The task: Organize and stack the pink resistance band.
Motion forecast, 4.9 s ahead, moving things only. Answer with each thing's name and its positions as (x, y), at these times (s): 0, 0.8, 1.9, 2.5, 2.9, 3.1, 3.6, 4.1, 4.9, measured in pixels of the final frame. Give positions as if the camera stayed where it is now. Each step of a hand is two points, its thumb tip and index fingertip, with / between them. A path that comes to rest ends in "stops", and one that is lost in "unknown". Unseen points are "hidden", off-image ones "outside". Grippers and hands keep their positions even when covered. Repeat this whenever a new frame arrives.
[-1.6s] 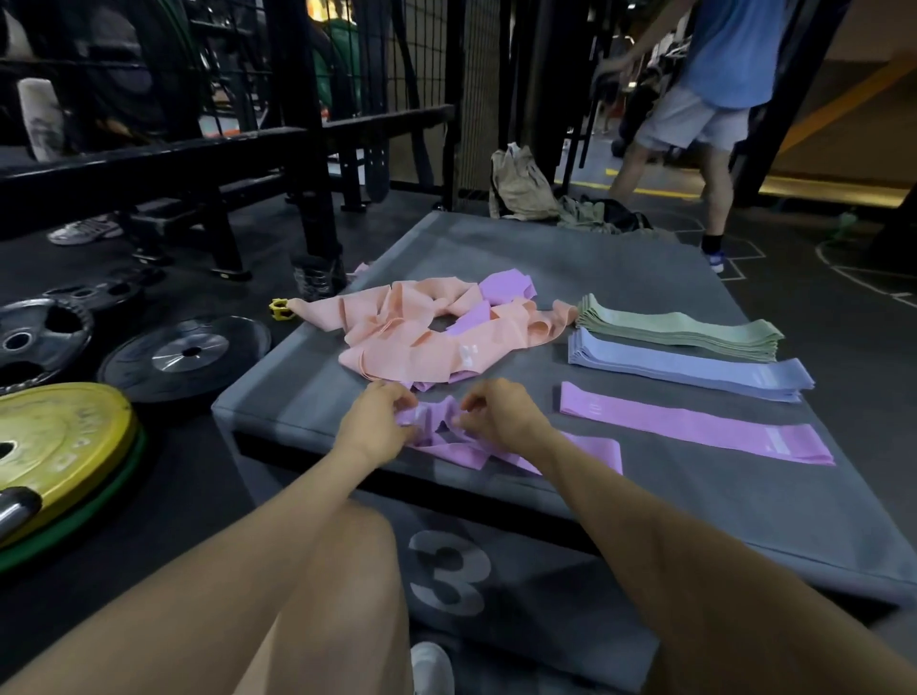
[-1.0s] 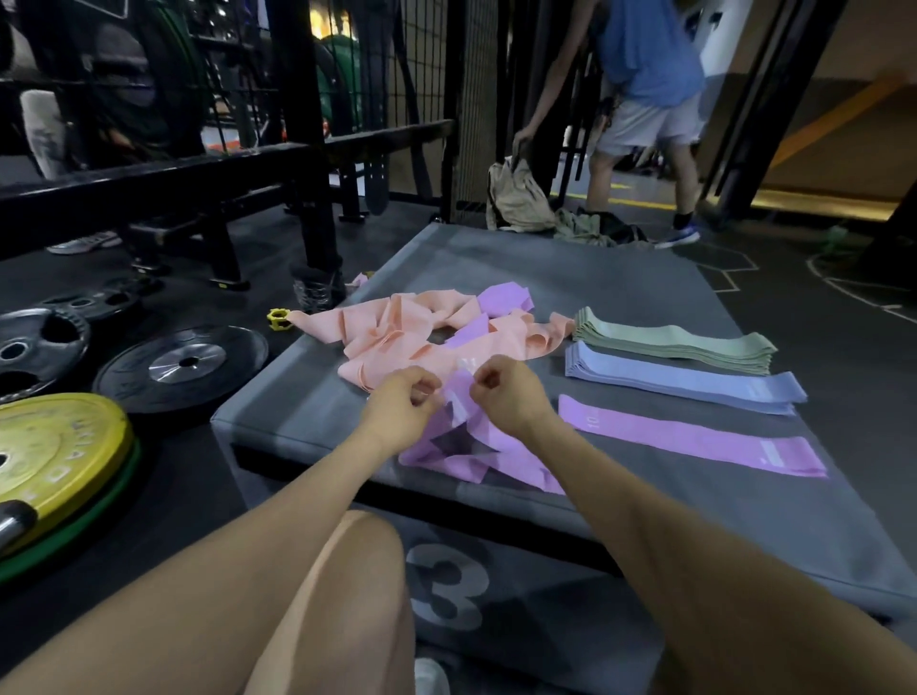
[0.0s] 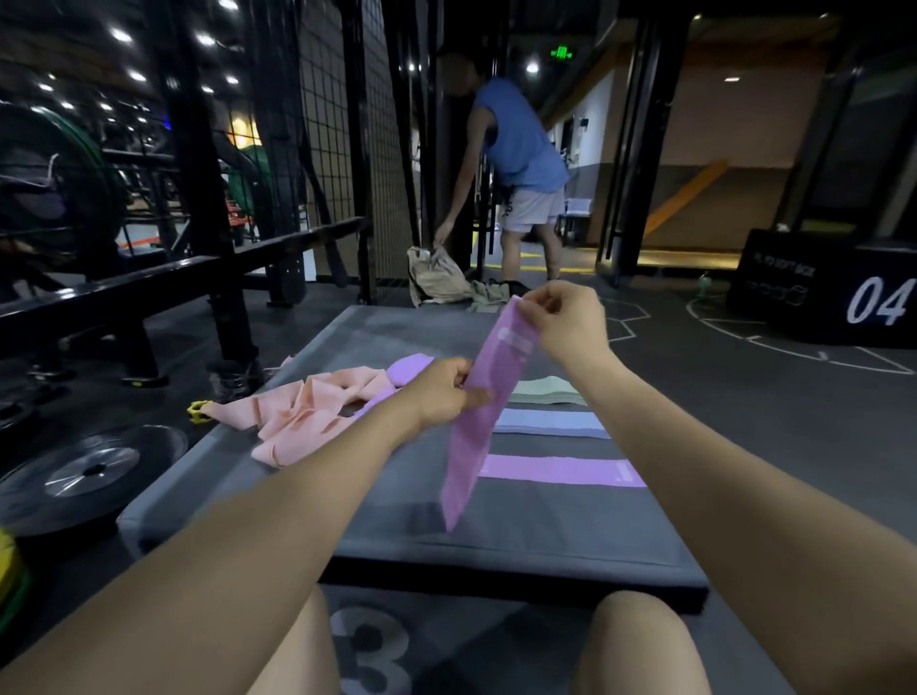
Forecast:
pink-purple resistance band: (483, 406) (559, 437) (564, 457) (556, 455) (538, 453) (529, 439) stops
pink-purple resistance band: (375, 403) (375, 403) (375, 403) (375, 403) (375, 403) (375, 403) (370, 407) (366, 403) (308, 339)
left hand: (496, 395)/(489, 387) (460, 440)/(455, 435) (458, 464)/(455, 454) (488, 480)/(487, 450) (486, 475)/(484, 440) (447, 431)/(447, 412) (342, 418)/(336, 407) (331, 420)/(327, 411) (299, 321)/(298, 325)
right hand: (521, 299)/(520, 304) (662, 424)/(657, 427) (653, 461)/(653, 465) (559, 483)/(554, 450) (542, 473)/(541, 445) (496, 435)/(496, 420) (367, 397)/(373, 389) (375, 381)/(372, 386) (367, 293)/(365, 295)

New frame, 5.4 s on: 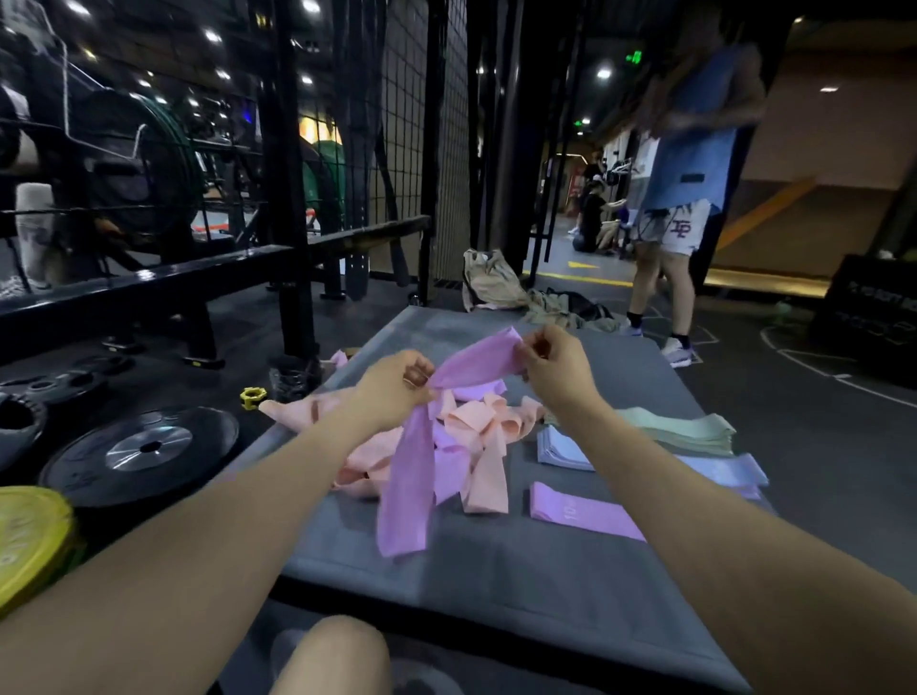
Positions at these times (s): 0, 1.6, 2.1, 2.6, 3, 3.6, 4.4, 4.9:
pink-purple resistance band: (421, 413) (550, 427) (524, 482) (527, 568) (545, 591) (687, 535) (698, 531) (700, 534)
left hand: (432, 394)/(431, 380) (460, 335)/(475, 338) unknown
right hand: (520, 344)/(527, 353) (531, 432)/(541, 418) (582, 509)/(607, 515) (624, 570)/(650, 583) (644, 593)/(666, 595) (775, 530)/(791, 538) (789, 537)/(783, 541) (792, 539)/(790, 539)

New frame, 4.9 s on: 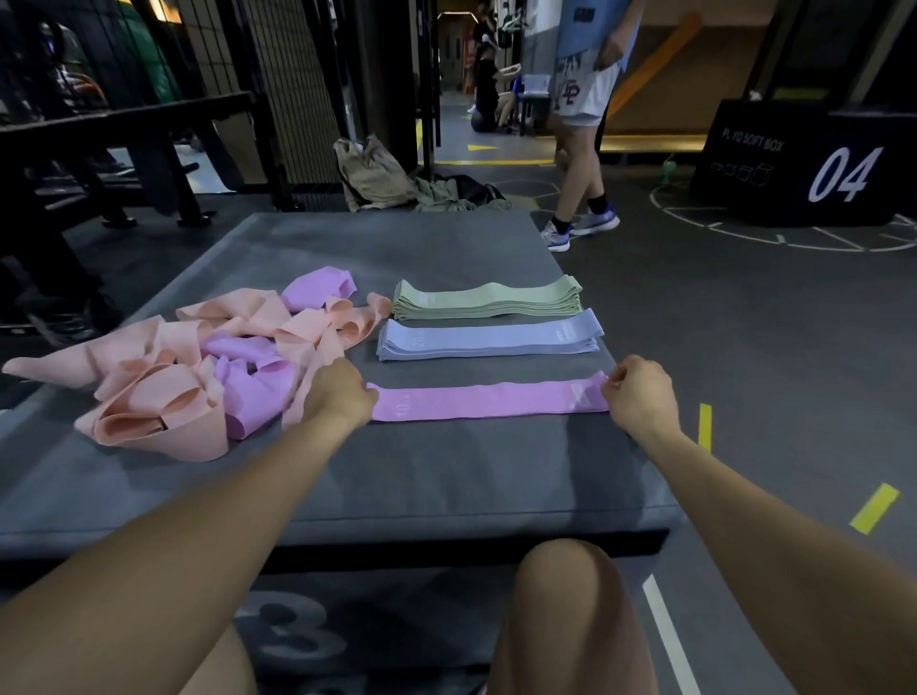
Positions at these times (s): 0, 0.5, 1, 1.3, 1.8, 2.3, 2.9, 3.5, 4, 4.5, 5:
pink-purple resistance band: (254, 384) (254, 384) (254, 384) (254, 384) (254, 384) (254, 384) (255, 380) (215, 342) (179, 235) (244, 271) (277, 349)
left hand: (365, 386)/(358, 396) (393, 430)/(392, 376) (386, 433)/(390, 380) (378, 432)/(389, 378) (375, 431)/(384, 378) (374, 430)/(386, 379) (229, 373)/(233, 351) (151, 385)/(157, 390) (191, 290)/(181, 286) (152, 289)/(155, 296) (174, 335)/(171, 336)
right hand: (616, 380)/(616, 380) (489, 419)/(488, 373) (496, 411)/(493, 377) (500, 415)/(497, 377) (508, 411)/(503, 379) (478, 416)/(468, 382) (262, 362)/(269, 339) (206, 299)/(207, 305) (138, 144)/(136, 165) (329, 225)/(317, 240) (362, 338)/(353, 319)

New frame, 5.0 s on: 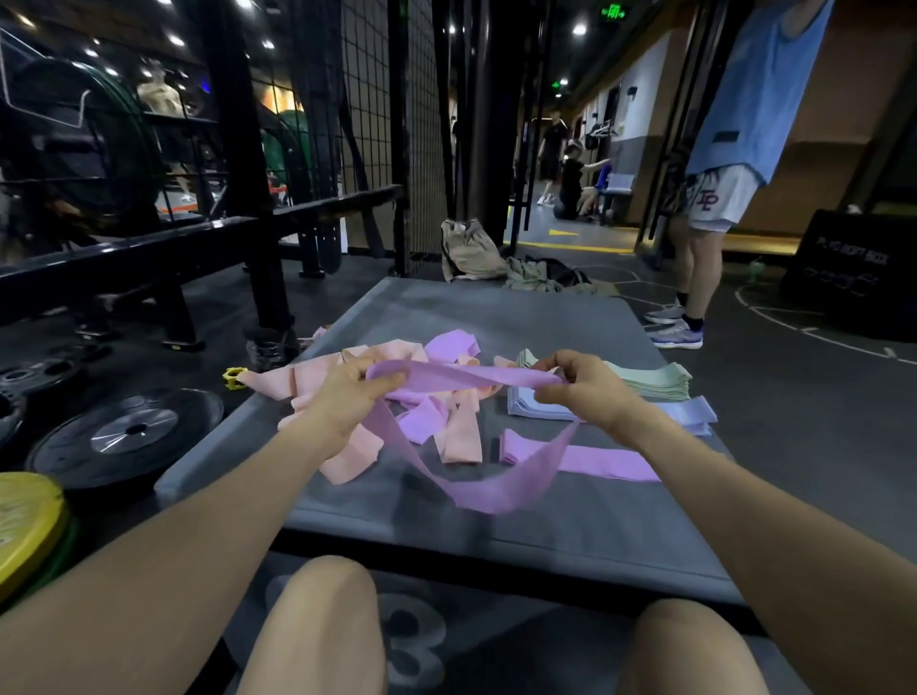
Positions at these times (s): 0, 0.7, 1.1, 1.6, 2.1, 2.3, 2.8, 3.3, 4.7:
pink-purple resistance band: (466, 394) (484, 438) (463, 414) (485, 410) (556, 395) (585, 406) (608, 432) (622, 459) (623, 461)
left hand: (402, 373)/(408, 374) (477, 404)/(503, 387) (476, 356)/(477, 349) (500, 343)/(505, 332) (554, 411)/(544, 406) (531, 445)/(517, 444) (487, 427)/(490, 423) (509, 428)/(513, 422) (499, 435)/(509, 436)
right hand: (539, 395)/(532, 379) (518, 381)/(498, 365) (492, 367)/(488, 356) (517, 331)/(516, 341) (602, 305)/(597, 311) (675, 331)/(671, 340) (727, 406)/(722, 414) (724, 448)/(726, 451) (739, 468)/(732, 468)

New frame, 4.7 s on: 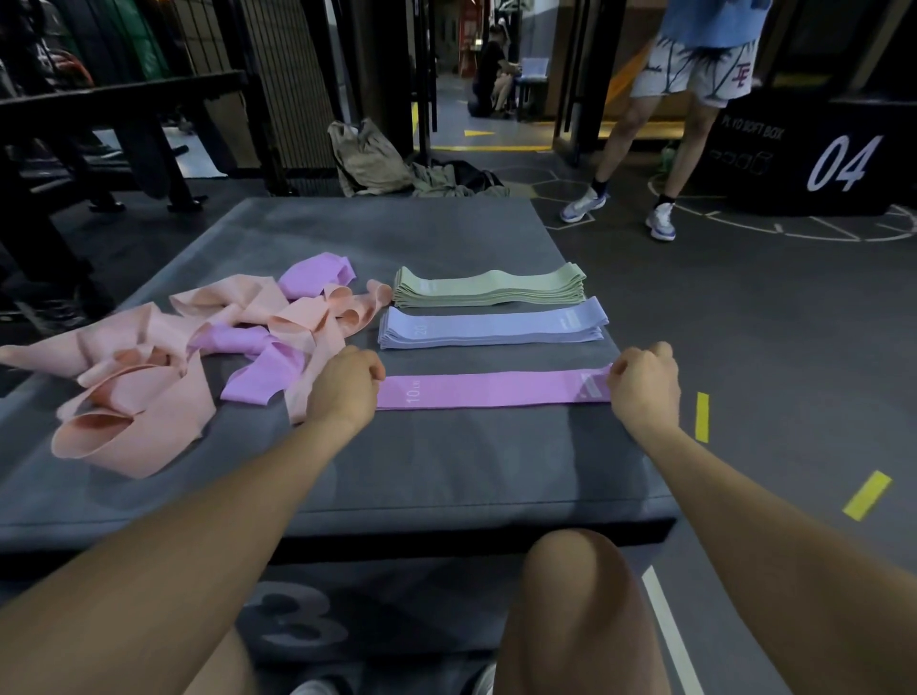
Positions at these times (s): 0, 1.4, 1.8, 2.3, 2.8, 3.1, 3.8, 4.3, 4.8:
pink-purple resistance band: (494, 388) (452, 457) stops
pink-purple resistance band: (261, 364) (261, 364) (261, 364) (206, 350) (117, 282) (116, 269) (167, 332) (207, 357) (225, 359)
left hand: (363, 376)/(377, 375) (304, 363)/(311, 338) (202, 375)/(203, 351) (183, 375)/(183, 355) (185, 292)/(168, 291) (149, 266)/(158, 281) (138, 287)/(127, 311) (202, 340)/(194, 326) (136, 359)/(143, 341)
right hand: (627, 371)/(622, 371) (373, 354)/(375, 338) (275, 374)/(274, 344) (257, 338)/(248, 345) (174, 205)/(154, 206) (226, 150)/(210, 169) (274, 269)/(323, 310) (308, 301)/(325, 329) (368, 338)/(358, 308)

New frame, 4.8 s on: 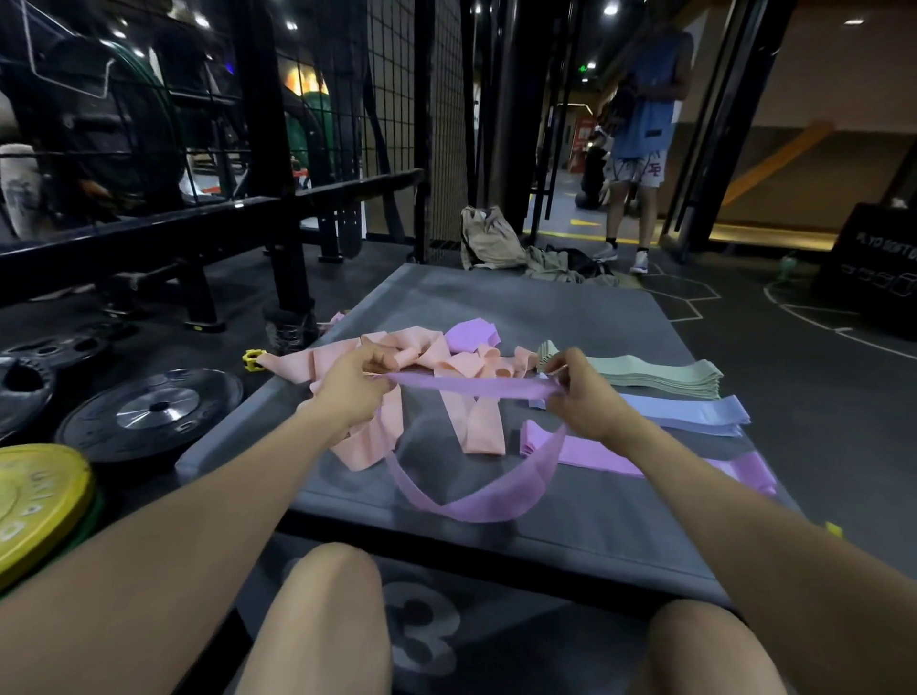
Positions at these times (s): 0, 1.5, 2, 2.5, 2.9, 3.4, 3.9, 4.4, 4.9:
pink-purple resistance band: (470, 394) (513, 500) (530, 509) (555, 492) (555, 459) (630, 434) (643, 441) (668, 404) (674, 433)
left hand: (387, 382)/(398, 370) (434, 452)/(418, 460) (447, 443)/(442, 445) (530, 384)/(529, 383) (549, 357)/(555, 358) (623, 368)/(625, 381) (638, 371)/(644, 376) (621, 426)/(600, 425) (551, 422)/(545, 416)
right hand: (552, 397)/(546, 372) (589, 483)/(593, 495) (581, 481)/(576, 458) (523, 399)/(524, 419) (581, 371)/(592, 396) (657, 328)/(656, 350) (653, 332)/(644, 345) (768, 339)/(746, 342) (812, 430)/(790, 430)

